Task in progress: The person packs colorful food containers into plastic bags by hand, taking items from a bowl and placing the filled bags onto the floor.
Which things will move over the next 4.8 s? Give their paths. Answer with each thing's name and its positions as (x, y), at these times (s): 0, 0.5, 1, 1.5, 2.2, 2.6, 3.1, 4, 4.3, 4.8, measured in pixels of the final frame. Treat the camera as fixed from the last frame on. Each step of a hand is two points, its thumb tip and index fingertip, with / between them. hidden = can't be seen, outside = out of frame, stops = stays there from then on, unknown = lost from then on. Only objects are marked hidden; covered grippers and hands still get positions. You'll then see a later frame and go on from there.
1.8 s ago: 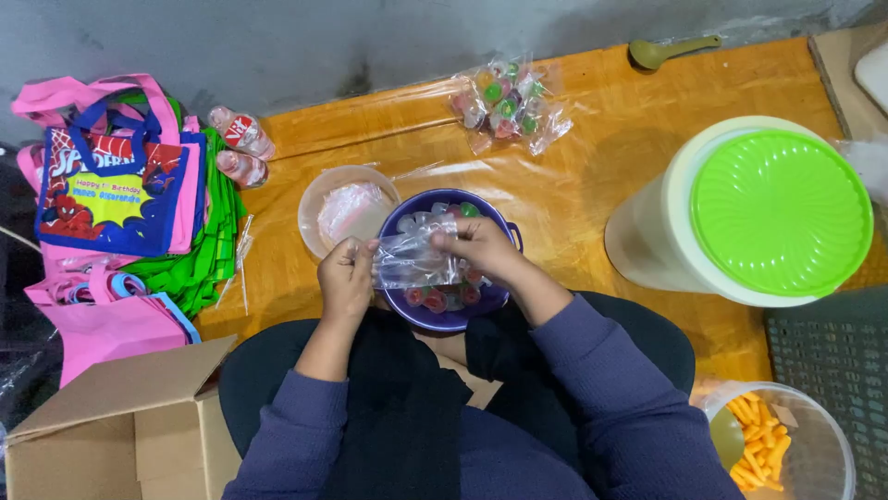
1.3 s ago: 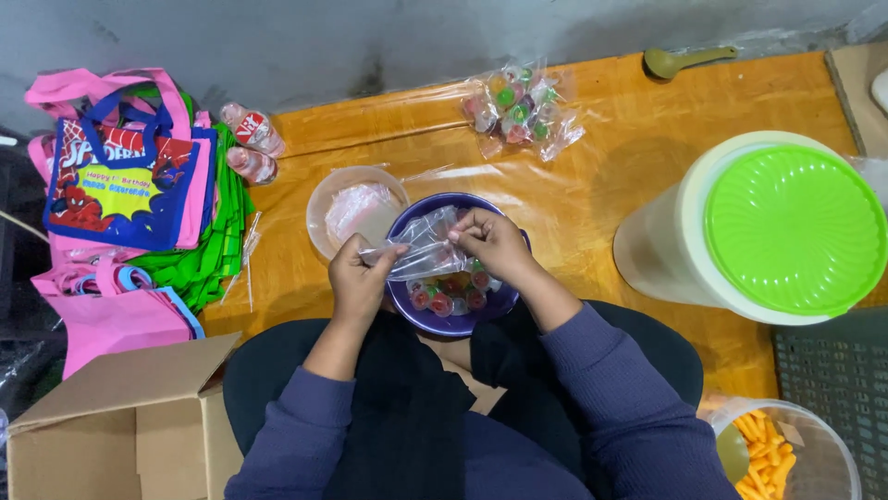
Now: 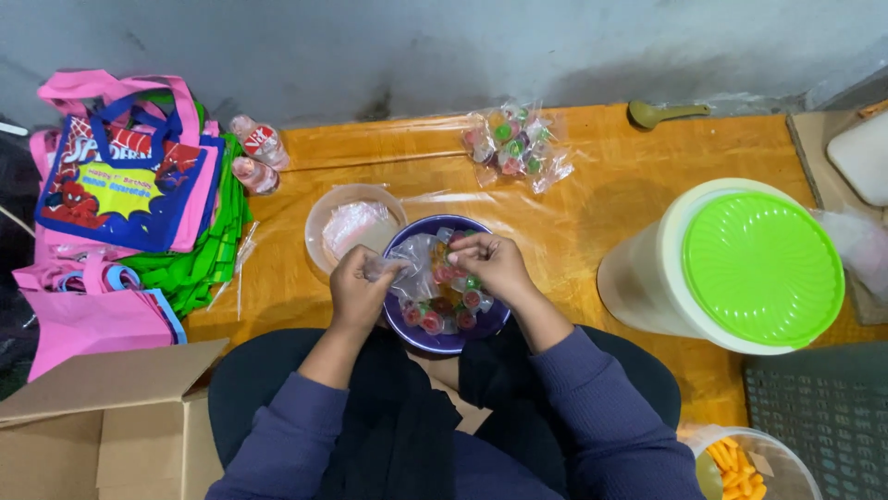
clear plastic zip bag: (412, 264) (424, 264) (427, 278) (402, 310) (369, 282) (379, 287) (414, 297) (388, 285) (383, 290) (381, 290)
whitish jelly cup: hidden hidden hidden hidden hidden hidden (438, 278) (396, 292) stops
left hand: (406, 265)/(381, 267) (413, 266)/(405, 261) (393, 323)/(412, 253) (419, 329)/(419, 285) (396, 297)/(374, 240) (403, 302)/(385, 241) (422, 319)/(423, 269) (399, 277)/(388, 241) (388, 272)/(379, 242) (383, 273)/(382, 242)
right hand: (456, 261)/(456, 244) (446, 263)/(442, 255) (471, 273)/(469, 260) (438, 307)/(424, 292) (430, 319)/(436, 325) (440, 339)/(444, 338) (430, 290)/(429, 266) (432, 290)/(430, 287) (435, 311)/(437, 293) (472, 298)/(471, 293)

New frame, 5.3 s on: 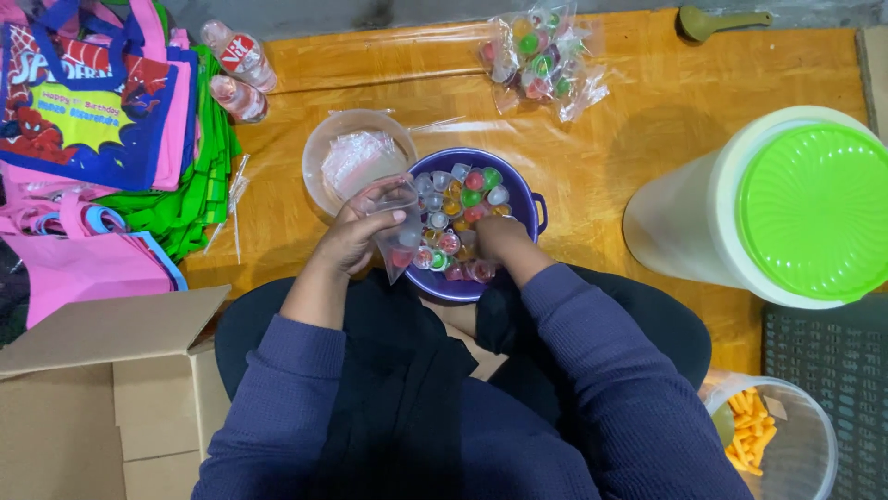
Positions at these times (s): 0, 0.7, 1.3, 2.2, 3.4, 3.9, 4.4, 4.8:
clear plastic zip bag: (397, 231) (422, 242) (428, 228) (432, 214) (437, 215) (541, 67) (514, 88) (514, 88)
green jelly cup: hidden (424, 244) (426, 234) (429, 219) (446, 222) (550, 56) (523, 83) (523, 83)
left hand: (406, 215)/(403, 178) (437, 268)/(445, 223) (449, 256)/(436, 193) (411, 199)/(413, 191) (404, 192)/(406, 187) (394, 167)/(393, 155) (287, 132)/(278, 120) (368, 195)/(359, 168)
right hand: (484, 246)/(486, 240) (424, 235)/(405, 204) (464, 235)/(465, 230) (471, 213)/(472, 194) (484, 203)/(495, 204) (550, 114)/(549, 105) (478, 222)/(477, 209) (474, 228)/(475, 211)

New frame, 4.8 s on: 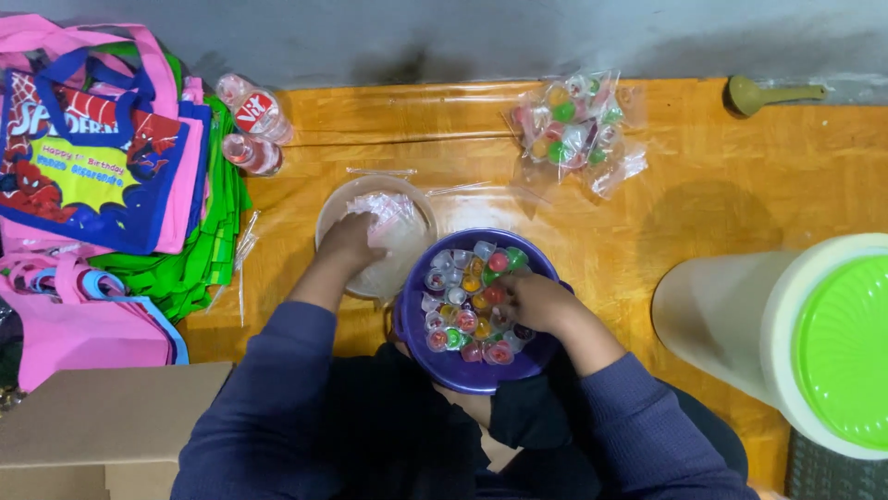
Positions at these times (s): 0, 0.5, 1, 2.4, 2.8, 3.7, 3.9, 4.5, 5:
clear plastic zip bag: hidden (372, 239) (342, 214) (452, 382) (421, 328) (425, 323) (447, 330) (437, 325) (427, 333)
whitish jelly cup: hidden hidden hidden hidden hidden (493, 363) (498, 317) (441, 341) (441, 347)
left hand: (383, 253)/(375, 223) (368, 248)/(367, 235) (322, 229)/(306, 195) (469, 400)/(461, 316) (449, 353)/(424, 279) (451, 344)/(435, 289) (453, 358)/(455, 301) (458, 339)/(451, 292) (431, 321)/(435, 278)
right hand: (496, 311)/(497, 287) (502, 309)/(500, 287) (504, 311)/(501, 287) (489, 404)/(459, 381) (486, 371)/(485, 356) (500, 373)/(492, 353) (507, 336)/(501, 305) (510, 322)/(502, 311) (483, 363)/(480, 342)

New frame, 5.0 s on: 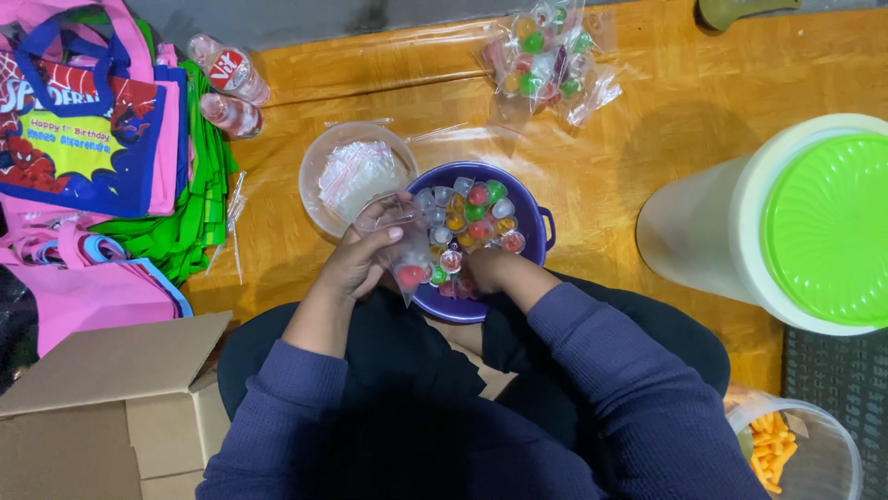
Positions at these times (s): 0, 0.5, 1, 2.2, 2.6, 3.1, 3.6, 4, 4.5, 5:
clear plastic zip bag: (400, 247) (397, 246) (415, 257) (210, 487) (286, 429) (390, 294) (420, 298) (435, 254) (435, 253) (426, 254)
purple bowl with handles: (469, 242) (469, 242) (469, 242) (470, 273) (444, 238) (448, 242) (434, 251) stops
red jelly cup: (409, 276) (402, 282) (410, 311) outside outside (391, 376) (404, 347) hidden hidden hidden
green jelly cup: hidden hidden (423, 277) (263, 493) (331, 443) (407, 315) (429, 320) (427, 287) (424, 250) (419, 259)
orange jelly cup: hidden hidden (408, 223) outside (294, 449) (393, 303) (423, 303) hidden hidden hidden
left hand: (401, 233)/(404, 196) (398, 246)/(410, 202) (403, 262)/(410, 210) outside outside (379, 349)/(376, 291) (405, 304)/(429, 259) (414, 253)/(418, 247) (400, 252)/(400, 242) (404, 258)/(411, 255)
right hand: (474, 297)/(471, 280) (483, 296)/(480, 279) (501, 272)/(501, 244) (565, 295)/(555, 295) (539, 274)/(540, 262) (506, 260)/(510, 248) (428, 300)/(429, 291) (444, 253)/(438, 243) (453, 253)/(454, 251) (419, 263)/(421, 248)

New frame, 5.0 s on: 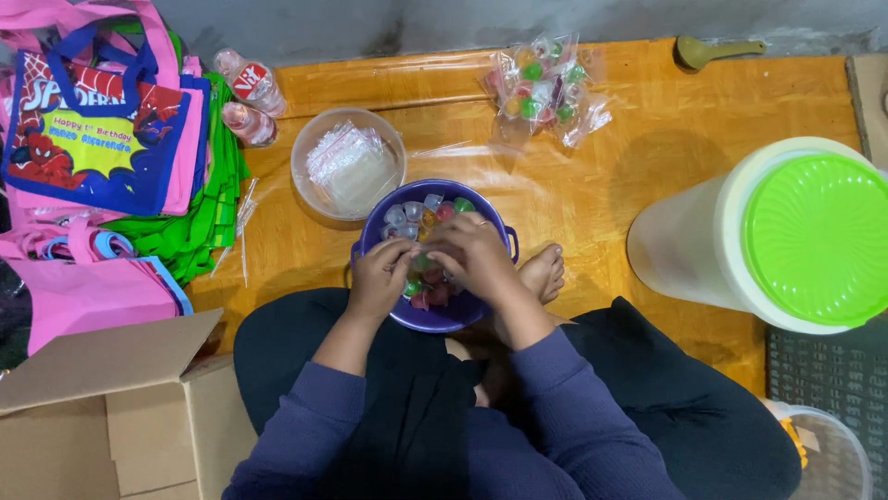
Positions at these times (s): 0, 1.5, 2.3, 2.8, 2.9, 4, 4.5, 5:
clear plastic zip bag: (426, 260) (432, 252) (568, 31) stops
green jelly cup: (420, 262) (427, 255) (566, 31) stops
left hand: (414, 251)/(420, 249) (403, 242)/(406, 240) (330, 182)/(314, 166) (353, 175)/(342, 156) (353, 176)/(348, 162) (328, 156)/(327, 155) (332, 154)/(332, 149) (341, 156)/(339, 154)
right hand: (428, 256)/(431, 242) (469, 243)/(474, 245) (458, 228)/(452, 231) (436, 273)/(435, 237) (436, 271)/(434, 236) (431, 276)/(434, 237) stops

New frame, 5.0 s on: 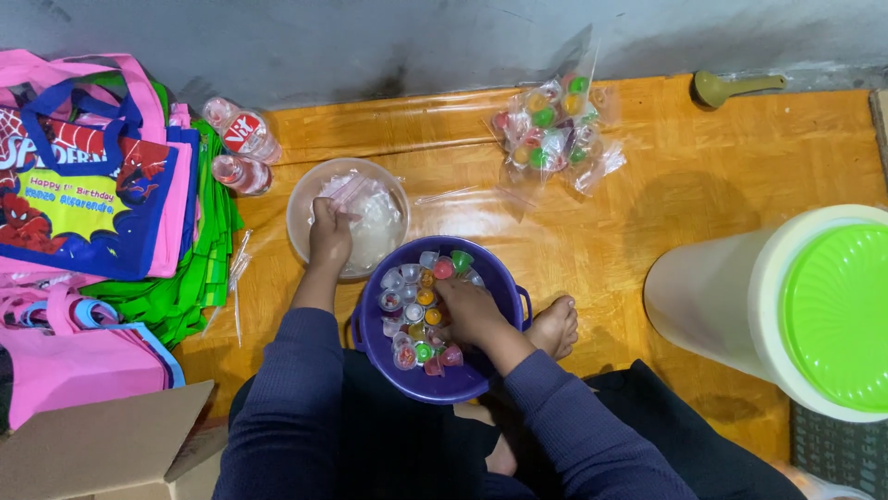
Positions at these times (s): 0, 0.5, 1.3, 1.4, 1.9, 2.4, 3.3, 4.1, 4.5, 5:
clear plastic zip bag: (350, 203) (340, 206) (295, 268) (300, 273) (293, 304) (338, 335) (421, 336) (422, 301) (411, 295) (412, 300)
clear tub of orange snacks: (838, 489) (838, 489) outside outside outside outside hidden hidden hidden hidden
left hand: (340, 210)/(337, 208) (337, 202)/(331, 203) (260, 277)/(270, 261) (264, 285)/(275, 264) (277, 298)/(280, 268) (338, 310)/(339, 302) (419, 322)/(423, 308) (393, 319)/(387, 325) (376, 320)/(372, 309) (367, 311)/(371, 316)
right hand: (436, 340)/(437, 297) (437, 339)/(438, 299) (697, 367)/(703, 334) (737, 396)/(748, 375) (765, 472)/(801, 479) (761, 420)/(773, 402) (477, 311)/(470, 314) (458, 297)/(465, 294) (456, 303)/(463, 300) (460, 288)/(460, 290)

